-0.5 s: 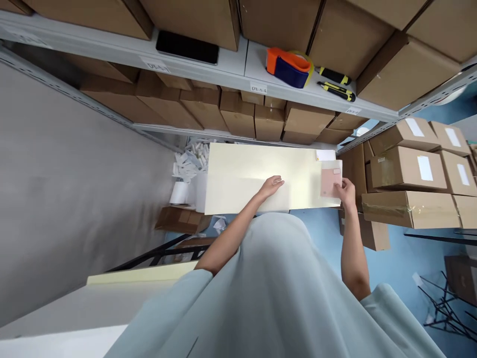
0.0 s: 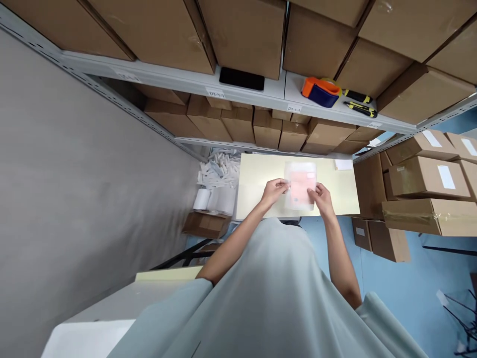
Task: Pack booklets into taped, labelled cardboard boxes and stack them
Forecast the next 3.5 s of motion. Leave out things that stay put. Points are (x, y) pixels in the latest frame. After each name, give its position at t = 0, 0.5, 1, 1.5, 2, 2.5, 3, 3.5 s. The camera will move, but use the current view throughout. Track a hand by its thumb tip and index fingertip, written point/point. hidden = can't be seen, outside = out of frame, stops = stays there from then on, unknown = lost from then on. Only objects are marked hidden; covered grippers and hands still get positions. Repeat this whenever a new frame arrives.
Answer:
pink booklet in clear plastic sleeve: (300, 186) (291, 176) (303, 174) (312, 169) (314, 165) (308, 170) stops
left hand: (294, 184)/(289, 185) (291, 174)/(292, 175) (303, 167)/(298, 164) (305, 171)/(300, 170) (301, 169)/(298, 168) (299, 170)/(299, 168) (301, 167)/(296, 176) (297, 169)/(295, 167)
right hand: (308, 188)/(310, 185) (298, 176)/(300, 172) (310, 173)/(308, 172) (322, 169)/(318, 169) (321, 168)/(319, 168) (319, 173)/(314, 169) (320, 168)/(321, 180) (320, 171)/(312, 173)

